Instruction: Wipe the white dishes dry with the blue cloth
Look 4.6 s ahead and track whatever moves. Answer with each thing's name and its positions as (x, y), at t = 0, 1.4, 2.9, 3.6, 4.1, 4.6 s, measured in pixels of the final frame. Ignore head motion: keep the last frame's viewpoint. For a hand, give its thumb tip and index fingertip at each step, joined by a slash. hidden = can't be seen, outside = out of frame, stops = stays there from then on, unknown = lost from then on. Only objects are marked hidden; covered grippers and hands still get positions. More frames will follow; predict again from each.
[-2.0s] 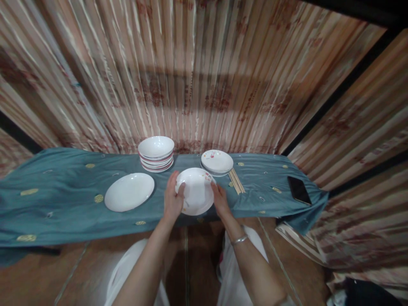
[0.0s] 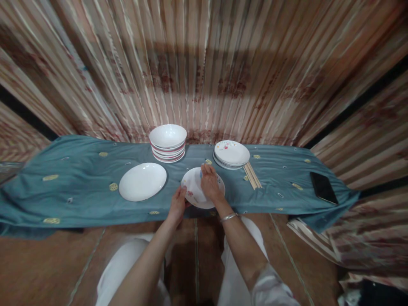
white plate with red flowers: (202, 188) (203, 185) (202, 183) (226, 157) (230, 154) (232, 150)
blue cloth: (203, 173) (188, 203) (221, 173) (242, 185) (245, 177) (243, 175)
left hand: (188, 186)/(188, 183) (187, 185)/(187, 190) (184, 187)/(186, 186) (203, 162)/(208, 160) (212, 151)/(216, 153) (216, 148)/(218, 150)
right hand: (204, 177)/(201, 166) (197, 207)/(191, 212) (230, 174)/(224, 172) (244, 169)/(241, 162) (248, 163)/(245, 157) (247, 161)/(245, 156)

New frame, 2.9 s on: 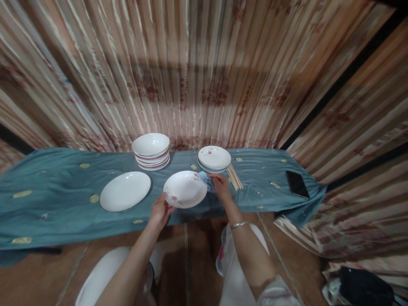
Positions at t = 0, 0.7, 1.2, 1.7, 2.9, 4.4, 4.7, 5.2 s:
white plate with red flowers: (186, 189) (207, 162) (211, 160) (214, 155) stops
plain white plate: (126, 191) (126, 191) (126, 191) (126, 191) (126, 191) (128, 193) (139, 199) (172, 191)
blue cloth: (205, 178) (223, 187) (227, 180) (225, 178) (207, 184) hidden (174, 213) (203, 208)
left hand: (168, 193)/(170, 193) (186, 168)/(190, 166) (195, 157)/(198, 159) (199, 154)/(201, 157) (195, 175)/(192, 173) (108, 209)/(101, 202) (122, 213)/(115, 205) (159, 204)/(155, 192)
right hand: (213, 178)/(207, 177) (224, 173)/(221, 166) (228, 166)/(226, 162) (227, 165)/(226, 161) (207, 171)/(203, 171) unknown

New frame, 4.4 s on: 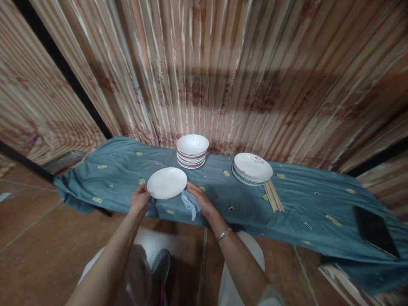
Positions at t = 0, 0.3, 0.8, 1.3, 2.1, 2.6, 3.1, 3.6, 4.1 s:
plain white plate: (167, 183) (176, 190) (206, 191) (215, 191) stops
blue cloth: hidden (205, 213) (235, 218) (243, 218) (224, 185) (222, 191) (224, 180) (212, 174) (199, 184)
left hand: (152, 192)/(147, 185) (161, 199)/(157, 190) (192, 200)/(189, 188) (201, 198)/(200, 186) stops

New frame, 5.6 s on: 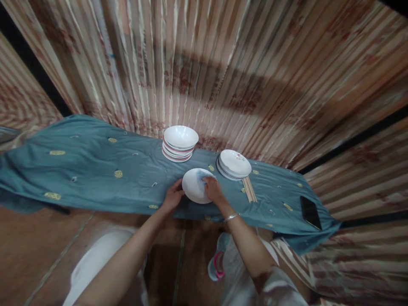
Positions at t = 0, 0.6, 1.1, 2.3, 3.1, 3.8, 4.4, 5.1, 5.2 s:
blue cloth: (202, 178) (188, 184) (191, 192) (203, 170) (184, 176) (194, 195) (213, 183) (206, 170) (202, 168)
right hand: (207, 185)/(201, 180) (194, 192)/(186, 188) (202, 198)/(192, 197) (204, 176)/(201, 169) (188, 183)/(182, 175) (202, 201)/(194, 199) (222, 188)/(216, 185) (203, 175)/(205, 172) (198, 173)/(202, 168)

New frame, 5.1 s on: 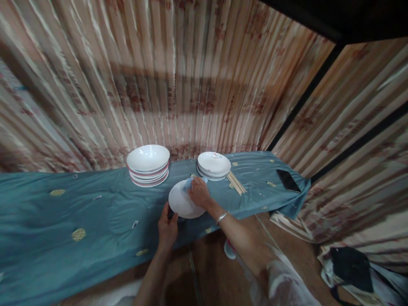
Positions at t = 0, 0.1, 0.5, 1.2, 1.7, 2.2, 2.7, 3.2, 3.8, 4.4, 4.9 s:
blue cloth: (190, 183) (185, 183) (165, 194) (170, 210) (194, 206) (199, 198) (192, 190) (180, 189) (174, 204) (185, 208) (199, 196)
right hand: (188, 190)/(189, 185) (182, 190)/(184, 182) (169, 202)/(165, 191) (176, 213)/(171, 215) (196, 212)/(199, 218) (202, 200)/(202, 203) (197, 195)/(195, 196) (182, 196)/(182, 196) (178, 211)/(176, 210) (191, 214)/(191, 217) (203, 200)/(204, 202)

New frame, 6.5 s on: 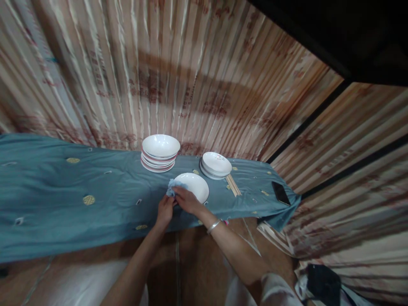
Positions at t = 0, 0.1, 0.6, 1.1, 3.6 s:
blue cloth: (174, 187) (175, 195) (193, 203) (204, 194) (193, 188)
right hand: (176, 196)/(169, 189) (177, 199)/(170, 193) (196, 209)/(188, 206) (209, 200)/(202, 195) (194, 193)/(191, 195)

